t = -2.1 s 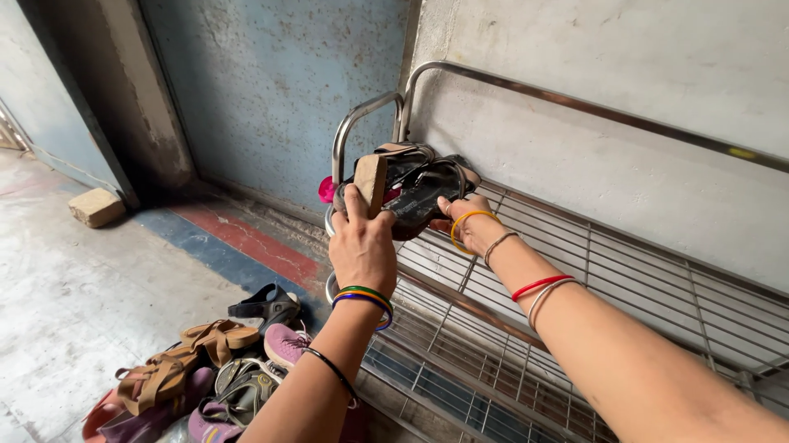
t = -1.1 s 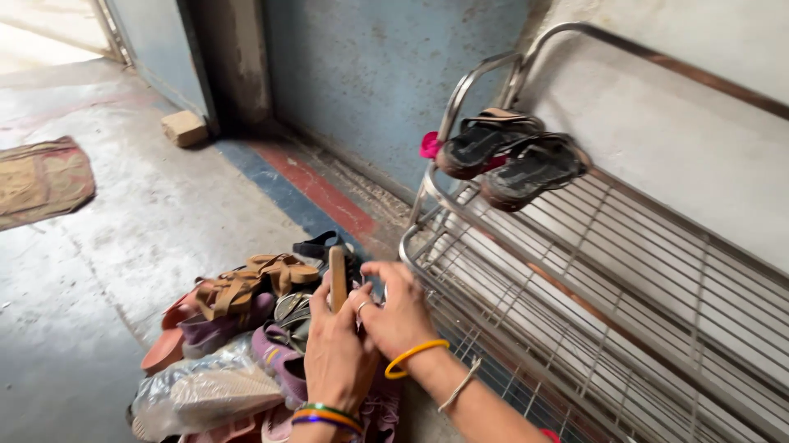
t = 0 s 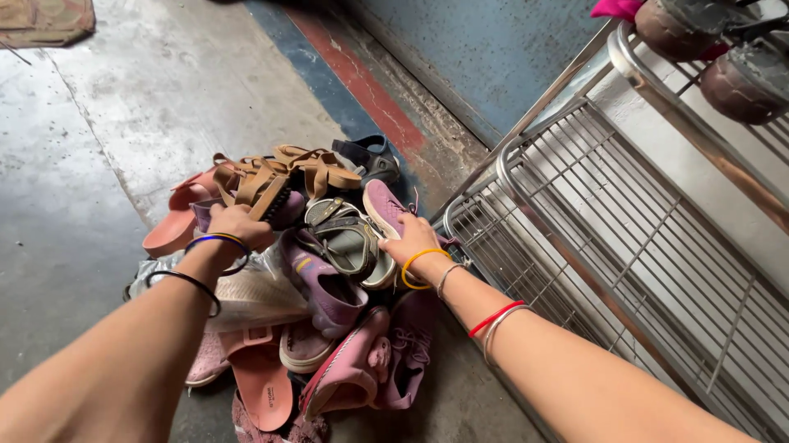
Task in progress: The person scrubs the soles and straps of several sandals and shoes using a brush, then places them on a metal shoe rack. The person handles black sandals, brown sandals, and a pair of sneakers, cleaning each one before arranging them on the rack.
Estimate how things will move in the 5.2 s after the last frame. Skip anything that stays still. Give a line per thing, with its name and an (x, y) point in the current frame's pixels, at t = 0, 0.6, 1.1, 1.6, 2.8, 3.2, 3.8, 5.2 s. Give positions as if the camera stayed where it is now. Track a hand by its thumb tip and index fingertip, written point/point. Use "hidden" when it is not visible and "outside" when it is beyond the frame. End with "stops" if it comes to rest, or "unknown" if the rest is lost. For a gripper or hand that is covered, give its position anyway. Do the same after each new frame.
wooden scrub brush: (270, 199) (291, 202) (380, 214) (363, 154) (392, 264) (305, 301) (363, 236) (598, 145)
tan strappy sandal: (317, 169) (317, 169) (317, 169) (328, 166) (417, 251) (399, 252) (399, 219) (508, 113)
tan strappy sandal: (244, 180) (262, 181) (306, 208) (336, 267) (364, 230) (378, 237) (482, 191) (482, 191)
left hand: (265, 235)/(260, 226) (276, 231)/(270, 209) (368, 248)/(377, 233) (368, 177)/(366, 173) (361, 311)/(390, 287) (333, 315)/(326, 301) (413, 239)/(381, 236) (583, 186)/(601, 139)
right hand: (381, 242)/(402, 216) (377, 237)/(394, 208) (373, 225)/(363, 237) (361, 277)/(354, 262) (478, 247)/(395, 272) (454, 263)/(416, 265) (445, 279)/(432, 256) (582, 216)/(545, 170)

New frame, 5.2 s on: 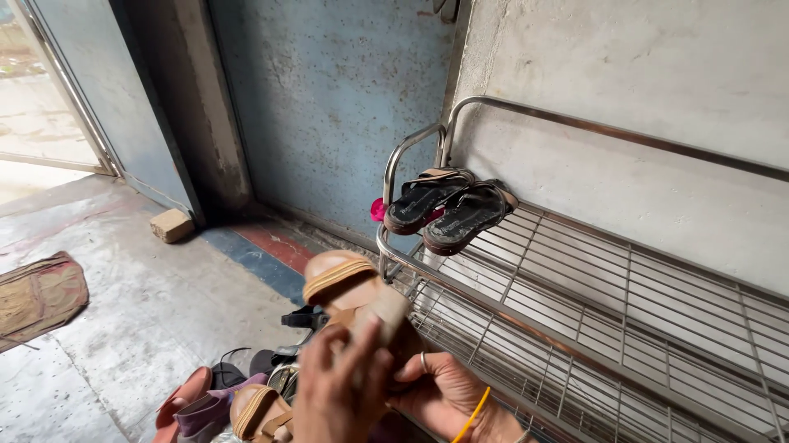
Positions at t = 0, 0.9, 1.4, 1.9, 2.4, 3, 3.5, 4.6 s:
wooden scrub brush: (376, 325) (402, 319) (422, 320) (340, 270) (361, 258) (372, 273) (369, 262) (372, 300)
tan strappy sandal: (351, 302) (382, 292) (383, 272) (405, 304) (395, 326) (402, 332) (400, 327) (416, 319)
left hand: (383, 356)/(371, 323) (410, 360)/(405, 317) (430, 364)/(427, 316) (344, 294)/(330, 262) (364, 286)/(364, 259) (366, 298)/(358, 278) (376, 286)/(360, 257) (377, 337)/(376, 294)
right hand: (407, 374)/(386, 337) (456, 315)/(418, 311) (445, 307)/(408, 304) (442, 320)/(404, 298) (407, 372)/(398, 326) (420, 380)/(406, 328) (437, 364)/(401, 348) (463, 353)/(422, 334)

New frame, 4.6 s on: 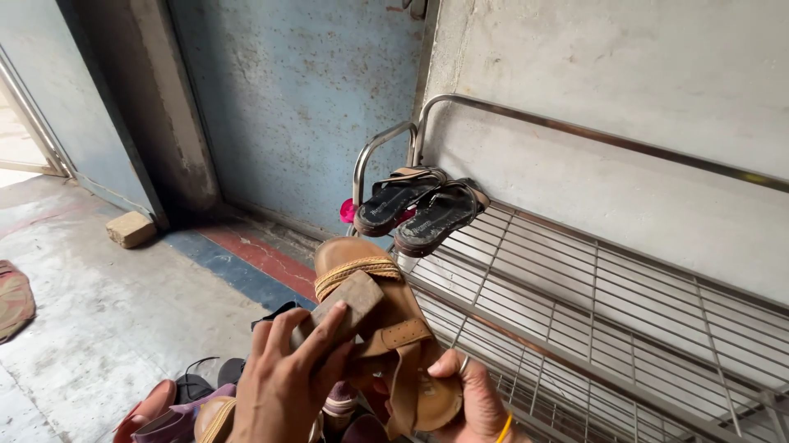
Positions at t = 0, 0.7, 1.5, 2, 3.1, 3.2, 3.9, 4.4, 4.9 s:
wooden scrub brush: (340, 314) (345, 331) (386, 268) (296, 240) (352, 272) (359, 274) (350, 266) (355, 260) (384, 276)
tan strappy sandal: (388, 330) (391, 328) (393, 333) (380, 328) (399, 330) (402, 329) (408, 352) (405, 342) (427, 354)
left hand: (347, 352)/(344, 307) (352, 383)/(348, 341) (386, 308)/(385, 265) (327, 269)/(317, 235) (386, 301)/(341, 261) (387, 299)/(346, 260) (361, 295)/(350, 257) (367, 288)/(350, 251) (373, 301)/(361, 260)
right hand: (437, 364)/(395, 344) (432, 377)/(392, 334) (424, 395)/(396, 334) (422, 394)/(395, 339) (395, 278)/(385, 289) (394, 283)/(381, 291) (422, 300)/(413, 320) (422, 279)/(414, 303) (439, 292)/(447, 331)

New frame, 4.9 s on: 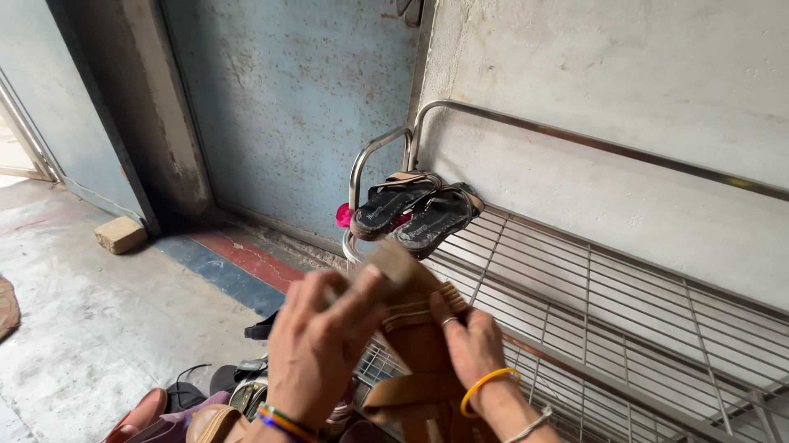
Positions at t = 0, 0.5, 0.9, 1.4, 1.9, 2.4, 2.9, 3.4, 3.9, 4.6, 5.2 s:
wooden scrub brush: (380, 278) (400, 288) (393, 286) (348, 265) (410, 279) (449, 341) (431, 361) (446, 324) (444, 284) (371, 319) (403, 332)
tan strappy sandal: (422, 357) (437, 350) (429, 370) (427, 351) (451, 347) (451, 309) (472, 294) (483, 285) (477, 289) (437, 297) (449, 296)
left hand: (368, 304)/(357, 262) (402, 327)/(405, 283) (398, 323)/(398, 278) (360, 286)/(341, 256) (421, 318)/(410, 271) (449, 398)/(453, 343) (432, 398)/(422, 348) (451, 368)/(442, 316) (463, 316)/(444, 271) (389, 342)/(369, 311) (402, 375)/(383, 322)
right hand: (434, 294)/(441, 333) (455, 298)/(437, 302) (434, 308)/(441, 341) (452, 289)/(441, 322) (444, 319)/(422, 333) (449, 304)/(424, 302) (474, 260)/(446, 277) (488, 268)/(459, 268) (491, 259)/(456, 272) (449, 287)/(424, 282) (483, 261)/(419, 278)

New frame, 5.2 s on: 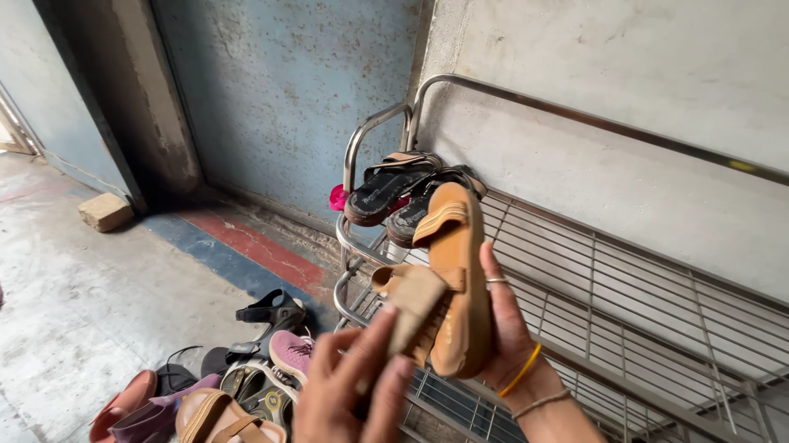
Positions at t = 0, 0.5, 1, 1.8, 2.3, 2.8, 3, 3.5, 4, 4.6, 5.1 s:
wooden scrub brush: (407, 317) (398, 242) (377, 280) (334, 289) (442, 223) (419, 262) (451, 288) (532, 249) (527, 231) (531, 236) (533, 246)
tan strappy sandal: (455, 281) (431, 308) (415, 266) (386, 296) (421, 285) (483, 259) (525, 268) (576, 249) (566, 237) (570, 242) (573, 233)
left hand: (405, 362)/(386, 307) (406, 284)/(395, 231) (384, 324)/(376, 270) (395, 309)/(344, 276) (449, 254)/(431, 208) (445, 286)/(391, 251) (495, 316)/(447, 287) (548, 296)/(518, 241) (541, 274)/(514, 226) (540, 277)/(512, 228) (534, 286)/(506, 232)
right hand: (493, 245)/(424, 261) (441, 283)/(402, 288) (433, 289)/(428, 284) (412, 276)/(393, 307) (483, 296)/(422, 277) (504, 278)/(468, 266) (539, 278)/(518, 270) (572, 260)/(559, 257) (562, 243)/(550, 252) (551, 259)/(553, 258) (544, 286)/(568, 238)

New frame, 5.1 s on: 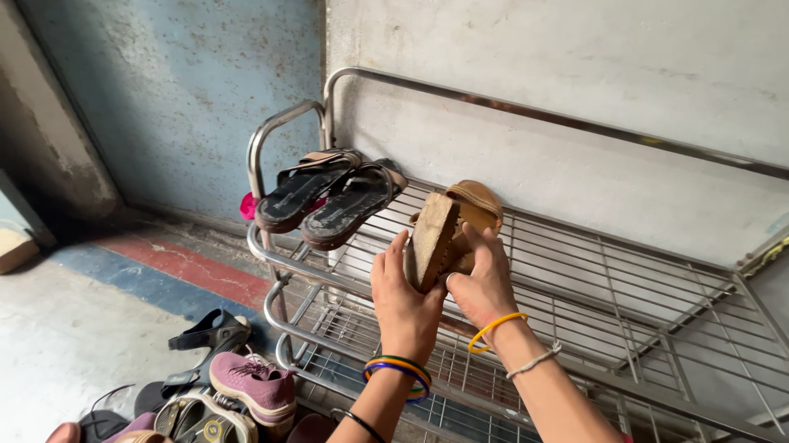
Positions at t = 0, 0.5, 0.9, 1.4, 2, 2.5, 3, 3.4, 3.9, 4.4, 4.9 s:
wooden scrub brush: (433, 241) (311, 323) outside outside outside outside (394, 388) (669, 237) outside outside outside
tan strappy sandal: (471, 221) (475, 242) stops
tan strappy sandal: (145, 438) (145, 438) (145, 438) (145, 438) outside outside (434, 317) (694, 272) outside outside outside
left hand: (439, 282)/(404, 231) (337, 356)/(300, 330) outside outside outside outside (410, 415)/(438, 393) (736, 232)/(666, 235) outside outside outside
right hand: (454, 278)/(472, 226) (362, 314)/(362, 264) outside/(232, 391) outside (281, 438)/outside (316, 436)/outside (503, 343)/(440, 348) (707, 312)/(653, 284) outside outside outside

